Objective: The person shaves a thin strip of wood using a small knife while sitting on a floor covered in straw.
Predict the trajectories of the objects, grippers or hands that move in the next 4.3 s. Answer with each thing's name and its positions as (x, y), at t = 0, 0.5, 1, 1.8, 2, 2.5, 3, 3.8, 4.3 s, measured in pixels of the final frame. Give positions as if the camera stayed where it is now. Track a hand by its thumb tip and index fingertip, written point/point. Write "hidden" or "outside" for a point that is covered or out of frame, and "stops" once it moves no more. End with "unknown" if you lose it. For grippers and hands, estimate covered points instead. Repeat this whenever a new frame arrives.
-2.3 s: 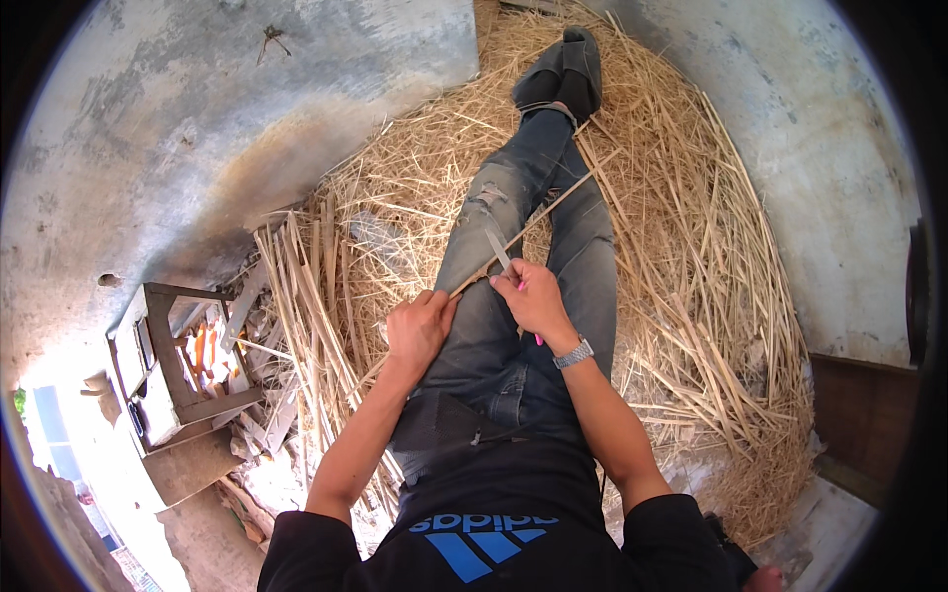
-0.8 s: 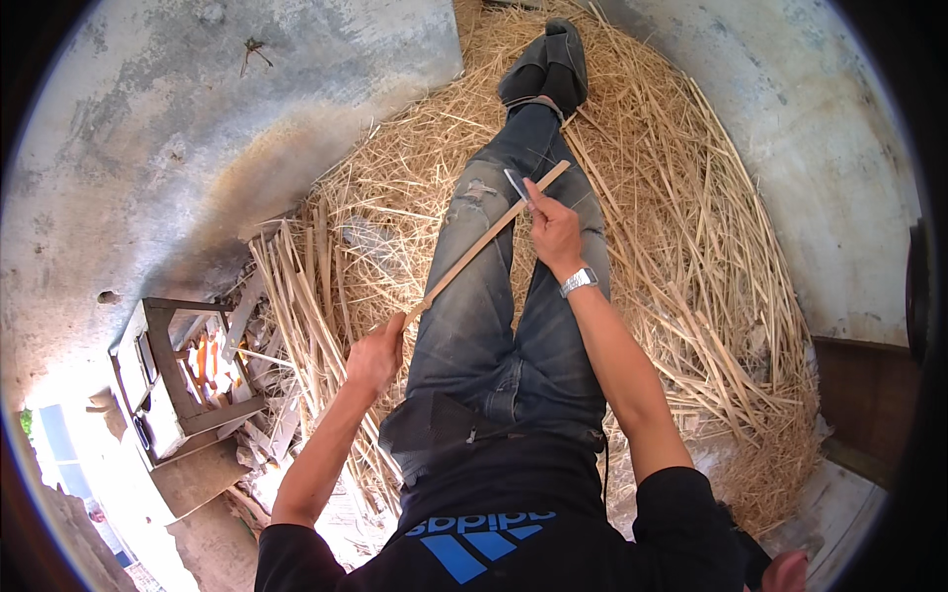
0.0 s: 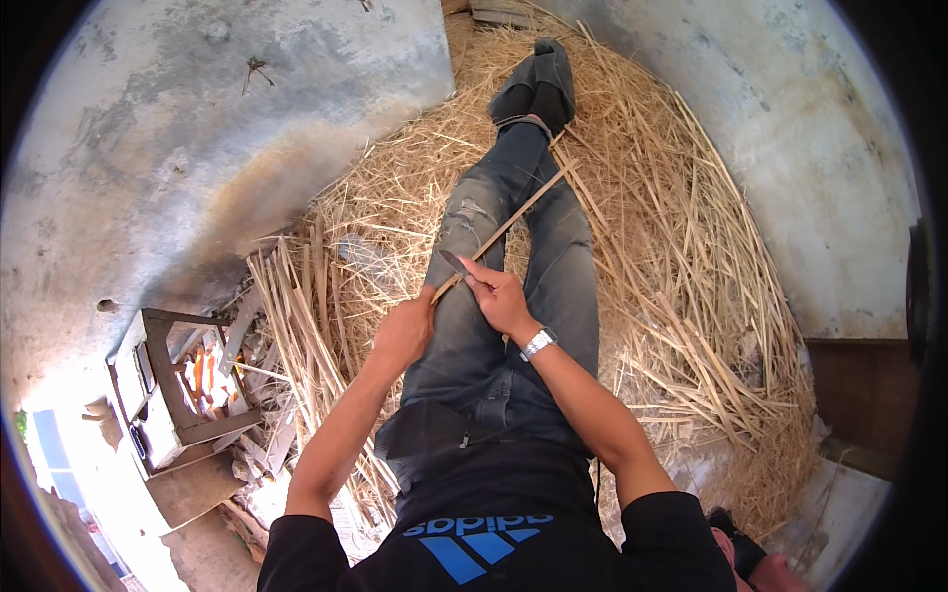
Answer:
thin wooden strip: (498, 234) (501, 225) (503, 224) (487, 235) (486, 250) (474, 261) (501, 237) stops
small knife with pink handle: (468, 274) (484, 267) (458, 298) (496, 247) (540, 222) (525, 217) (463, 278) (500, 262) (488, 252)
left hand: (432, 305)/(426, 302) (432, 311)/(427, 305) (433, 308)/(427, 304) (428, 311)/(417, 319) (412, 327)/(399, 334) (399, 338)/(387, 343) (437, 304)/(425, 309) stops
right hand: (466, 280)/(457, 260) (465, 271)/(474, 272) (442, 306)/(467, 310) (459, 261)/(498, 235) (518, 223)/(540, 204) (531, 220)/(525, 196) (469, 286)/(458, 262) (478, 263)/(499, 257) (493, 256)/(482, 231)

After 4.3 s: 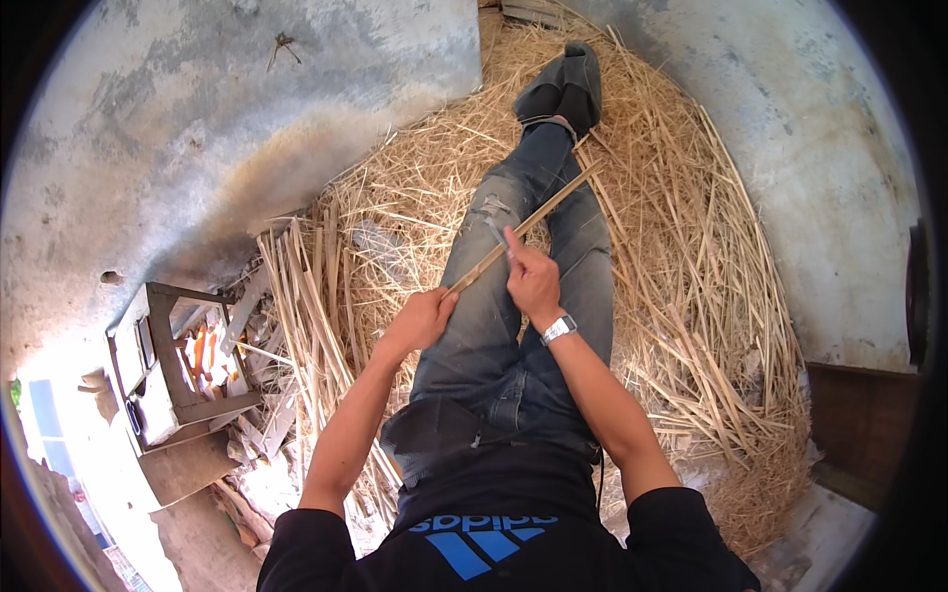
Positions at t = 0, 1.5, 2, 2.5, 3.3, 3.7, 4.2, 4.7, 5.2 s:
thin wooden strip: (520, 231) (518, 226) (515, 242) (508, 239) (523, 227) (530, 219) (522, 215) (508, 253) (502, 259)
small knife with pink handle: (510, 249) (519, 275) (589, 217) (540, 216) (515, 270) (506, 268) (502, 296) (684, 271) (574, 205)
left hand: (455, 294)/(445, 307) (452, 291)/(441, 308) (445, 313)/(430, 323) (437, 304)/(429, 332) (457, 287)/(448, 318) (465, 298)/(449, 311) (463, 293)/(446, 307) (427, 327)/(420, 345) (418, 326)/(403, 340)
right hand: (514, 254)/(505, 228) (510, 280)/(518, 284) (588, 222)/(593, 194) (544, 221)/(540, 194) (500, 276)/(488, 263) (483, 275)/(494, 283) (491, 307)/(501, 314) (666, 266)/(686, 252) (578, 218)/(578, 186)

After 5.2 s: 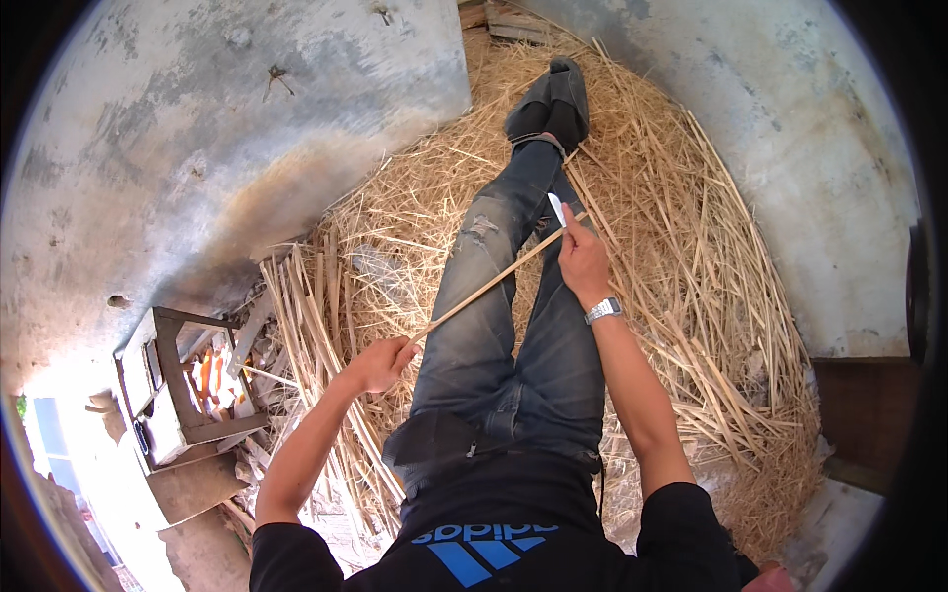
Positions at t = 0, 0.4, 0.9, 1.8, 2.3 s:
thin wooden strip: (496, 278) (501, 272) (516, 262) stops
small knife with pink handle: (564, 222) (524, 255) (477, 309) (639, 268) (540, 257)
left hand: (417, 347)/(404, 360) (429, 347)/(417, 365) (454, 327)/(438, 346) stops
right hand: (569, 234)/(567, 203) (531, 266)/(523, 237) (484, 320)/(470, 292) (607, 259)/(629, 259) (520, 255)/(523, 262)

